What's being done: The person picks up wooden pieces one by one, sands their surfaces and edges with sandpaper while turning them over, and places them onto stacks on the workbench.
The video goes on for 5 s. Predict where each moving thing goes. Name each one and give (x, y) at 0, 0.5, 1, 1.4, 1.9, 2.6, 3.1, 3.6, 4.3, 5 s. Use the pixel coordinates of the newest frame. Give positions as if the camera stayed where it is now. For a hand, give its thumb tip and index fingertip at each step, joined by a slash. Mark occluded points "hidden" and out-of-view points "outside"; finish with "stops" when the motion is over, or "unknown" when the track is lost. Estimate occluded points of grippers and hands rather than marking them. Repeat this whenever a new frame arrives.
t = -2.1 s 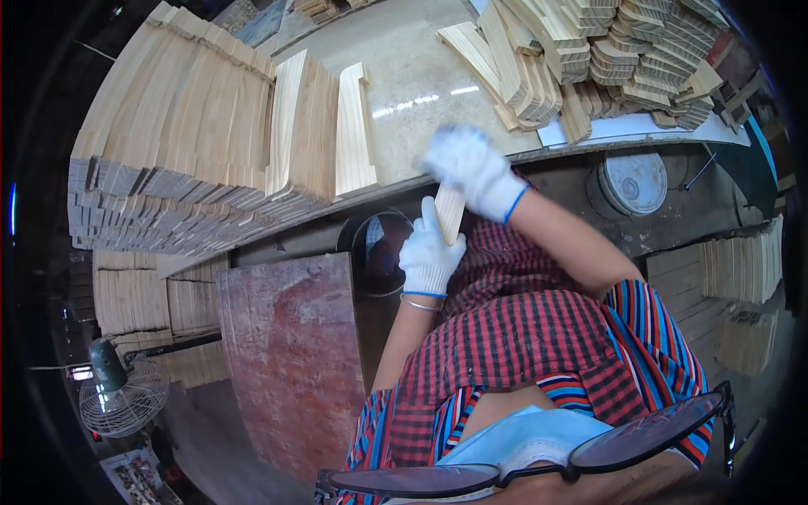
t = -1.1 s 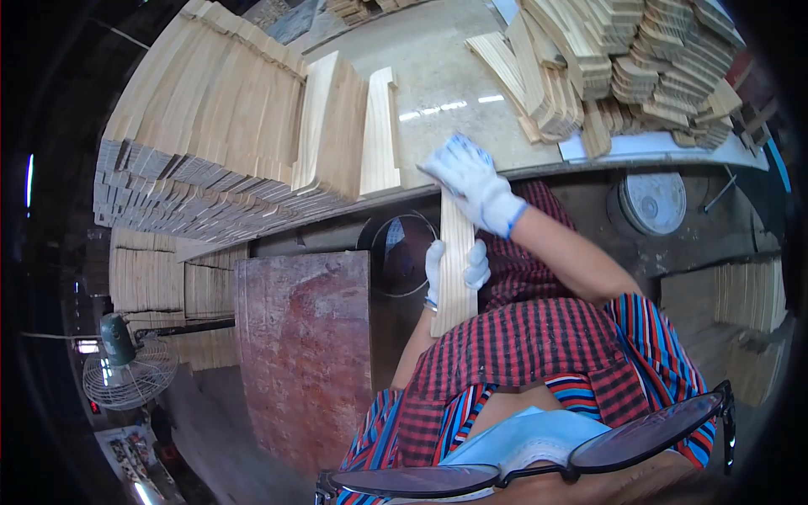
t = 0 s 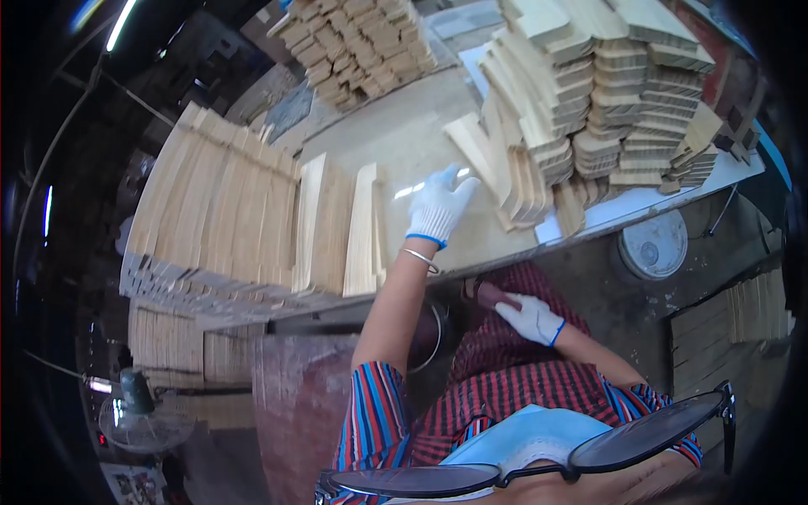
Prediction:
folded sandpaper: (492, 297) (499, 296) (511, 285) (470, 225) (435, 262) (456, 212) (455, 253) (469, 244) (451, 286) (470, 249)
notched wooden piece: (535, 18) (537, 7) (412, 77) (445, 294) (450, 296) (440, 315) (443, 317) (443, 316) (445, 317) (456, 330)
left hand: (469, 180)/(446, 174) outside (444, 142)/(391, 83) (448, 341)/(411, 306) (453, 332)/(415, 299) (428, 338)/(450, 321) (411, 331)/(457, 320) (413, 330)/(454, 320) (433, 329)/(457, 336) (443, 325)/(430, 295)
right hand: (498, 309)/(498, 296) (499, 308)/(499, 297) (513, 297)/(509, 286) (471, 241)/(467, 218) (436, 288)/(415, 273) (456, 225)/(447, 196) (458, 268)/(437, 252) (478, 267)/(457, 250) (460, 300)/(434, 279) (469, 270)/(459, 246)

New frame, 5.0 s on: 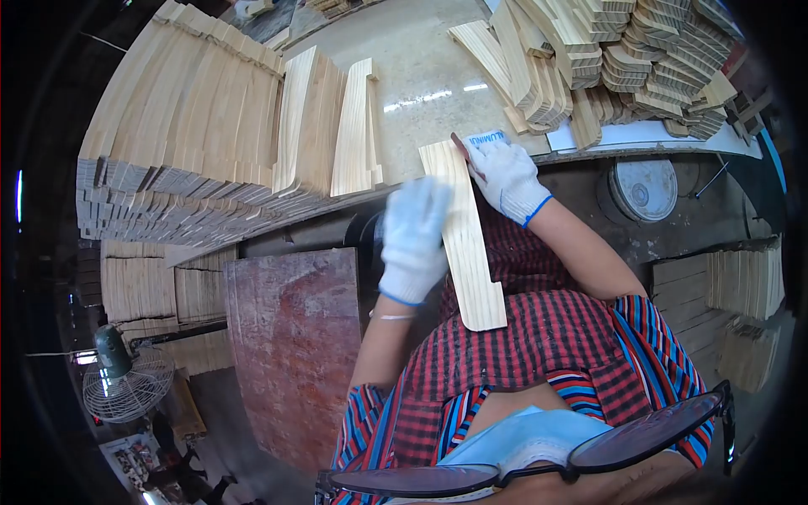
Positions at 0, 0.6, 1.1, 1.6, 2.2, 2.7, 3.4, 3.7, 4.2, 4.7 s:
folded sandpaper: (478, 148) (475, 164) (494, 179) (457, 216) (394, 167) (416, 181) (471, 135) (494, 136) (494, 146) (473, 157)
notched wooden piece: (463, 235) (467, 238) (467, 237) (433, 239) (384, 225) (411, 223) (379, 129) (380, 128) (381, 130) (388, 115)
left hand: (455, 225)/(444, 187) (465, 230)/(462, 199) (465, 224)/(460, 195) (449, 218)/(430, 192) (424, 209)/(405, 197) (440, 211)/(426, 187) (403, 126)/(406, 130) (401, 125)/(402, 127) (395, 125)/(394, 124) (376, 109)/(396, 100)
right hand: (477, 170)/(466, 144) (478, 174)/(468, 151) (495, 193)/(484, 166) (456, 250)/(420, 227) (399, 206)/(373, 190) (429, 217)/(401, 206) (469, 147)/(456, 128) (483, 161)/(466, 131) (480, 163)/(465, 135) (481, 169)/(464, 135)

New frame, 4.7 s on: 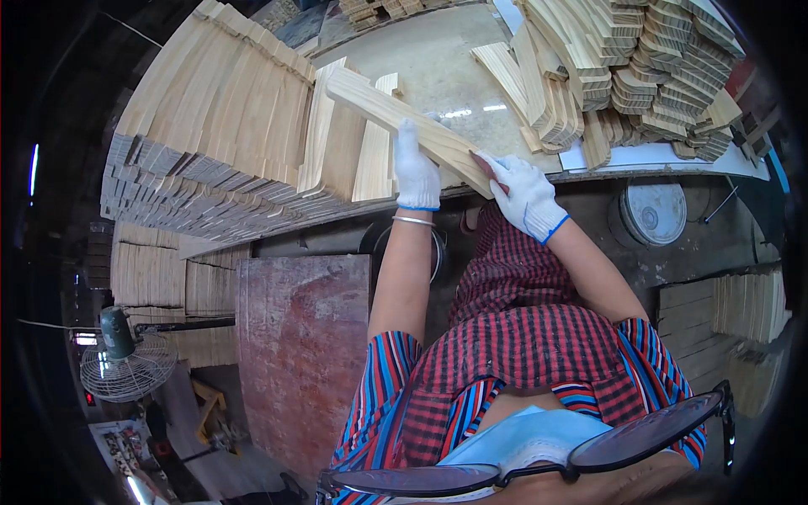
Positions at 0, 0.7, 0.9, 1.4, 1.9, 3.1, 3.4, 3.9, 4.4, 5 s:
folded sandpaper: (489, 172) (468, 155) (466, 189) (474, 148) (474, 133) (481, 146) (470, 184) (497, 160) (501, 171) (514, 198)
notched wooden piece: (412, 128) (458, 161) (464, 162) (463, 209) (467, 214) (473, 234) (475, 230) (487, 228) stops
left hand: (401, 121)/(420, 114) (415, 124)/(458, 118) (433, 132)/(474, 129) (441, 173)/(476, 174) (455, 177)/(482, 188) (464, 246)/(449, 221) (468, 248)/(450, 222) (505, 255)/(458, 215) (507, 253)/(461, 214) (507, 261)/(467, 215)
right hand: (496, 184)/(481, 151) (475, 205)/(440, 181) (477, 231)/(437, 209) (471, 174)/(445, 154) (475, 149)/(448, 131) (477, 170)/(463, 148) (460, 205)/(440, 188) (490, 177)/(482, 156) (492, 202)/(476, 182) (511, 229)/(493, 206)

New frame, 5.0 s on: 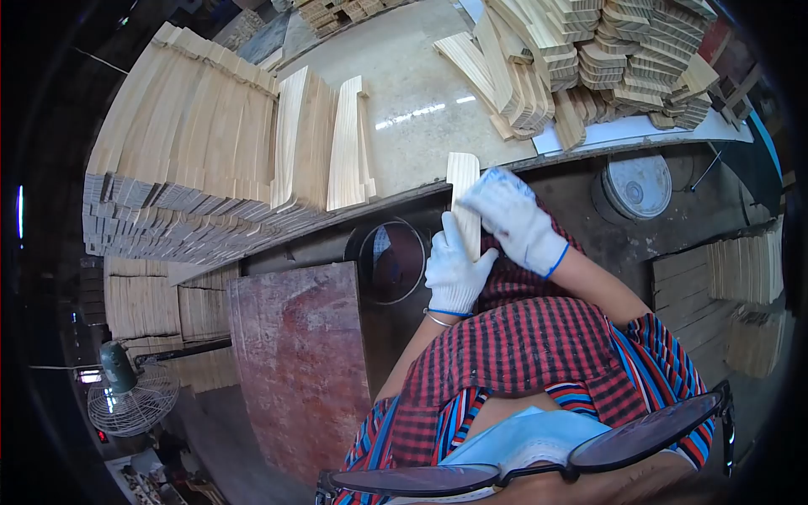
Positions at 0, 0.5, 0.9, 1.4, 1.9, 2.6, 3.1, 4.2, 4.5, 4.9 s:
folded sandpaper: (489, 189) (462, 129) (464, 159) (437, 151) (461, 145) (467, 147) (442, 147) (483, 155) (458, 169) (466, 174)
notched wooden piece: (466, 227) (447, 237) (447, 234) (448, 234) (448, 233) (449, 232) (450, 232) (431, 224) (451, 243) (452, 242)
left hand: (490, 254)/(444, 212) (427, 245)/(461, 218) (434, 236)/(461, 223) (452, 232)/(456, 222) (455, 231)/(458, 222) (454, 231)/(458, 220) (454, 230)/(458, 220) (424, 204)/(444, 196) (442, 221)/(463, 214) (443, 220)/(464, 215)
right hand: (489, 222)/(468, 200) (462, 141)/(459, 117) (469, 192)/(444, 167) (450, 175)/(420, 159) (472, 173)/(444, 156) (483, 170)/(452, 152) (445, 167)/(427, 151) (484, 172)/(467, 141) (457, 187)/(438, 159) (468, 191)/(453, 157)

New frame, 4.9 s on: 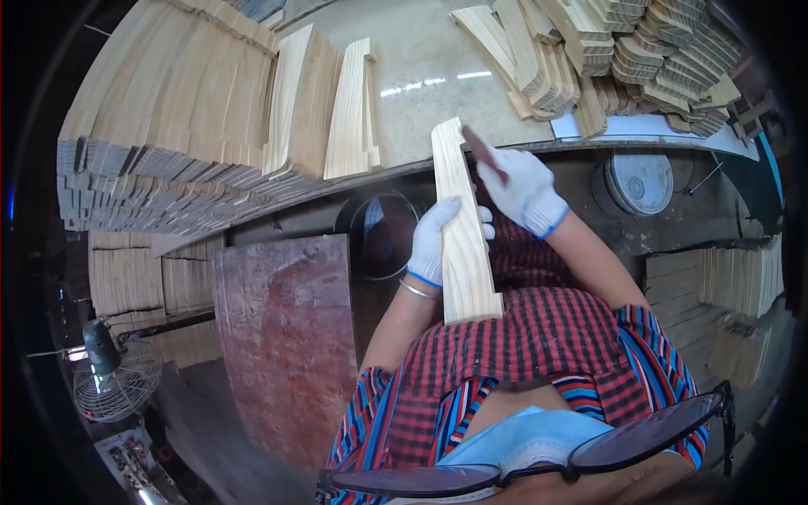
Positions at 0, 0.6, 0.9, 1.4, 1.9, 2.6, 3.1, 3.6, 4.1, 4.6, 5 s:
folded sandpaper: (481, 150) (469, 134) (472, 116) (456, 126) (452, 116) (459, 108) (451, 95) (431, 141) (487, 170) (497, 182) (504, 186)
notched wooden piece: (461, 221) (457, 215) (435, 216) (423, 218) (422, 219) (424, 216) (426, 217) (421, 231) (356, 105) (348, 104) (348, 104)
left hand: (453, 197)/(474, 193) (442, 184)/(469, 193) (427, 196)/(454, 192) (402, 192)/(444, 192) (400, 191)/(444, 192) (399, 192)/(445, 192) (401, 194)/(446, 195) (402, 192)/(446, 191) (377, 106)/(333, 78) outside unknown
right hand: (482, 168)/(470, 130) (466, 154)/(459, 135) (469, 133)/(461, 119) (472, 153)/(429, 131) (468, 140)/(424, 120) (478, 129)/(438, 112) (461, 108)/(441, 87) (432, 158)/(407, 135) (486, 188)/(483, 170) (499, 196)/(496, 181) (507, 200)/(502, 183)

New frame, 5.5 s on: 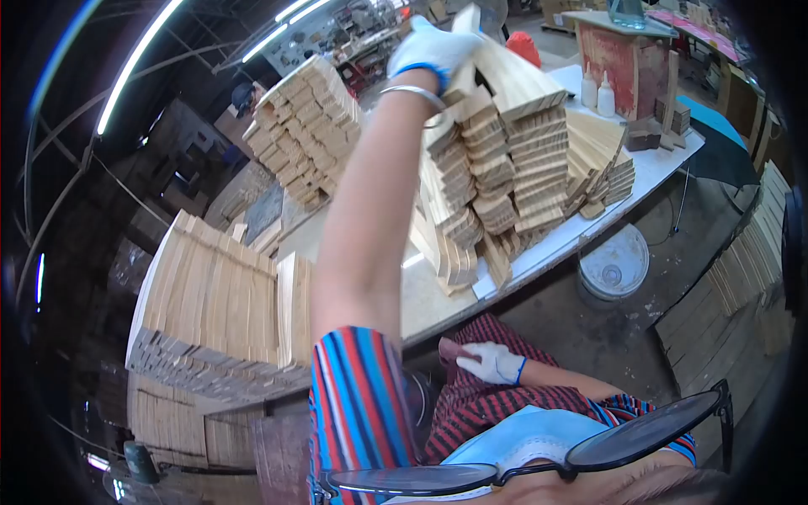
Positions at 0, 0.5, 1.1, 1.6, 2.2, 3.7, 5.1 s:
folded sandpaper: (456, 351) (433, 308) (397, 327) (387, 309) (400, 326) (414, 322) (394, 322)
notched wooden piece: (460, 53) (406, 356) (432, 363) (433, 366) (430, 364) (430, 360) (443, 385)
left hand: (476, 42)/(413, 20) (408, 375)/(368, 343) (423, 390)/(386, 364) (426, 389)/(389, 366) (424, 391)/(386, 366) (421, 389)/(384, 359) (417, 390)/(432, 384)
right hand: (462, 360)/(462, 347) (433, 319)/(432, 307) (403, 344)/(384, 335) (393, 330)/(379, 322) (412, 339)/(384, 330) (426, 335)/(403, 324) (395, 342)/(388, 332)

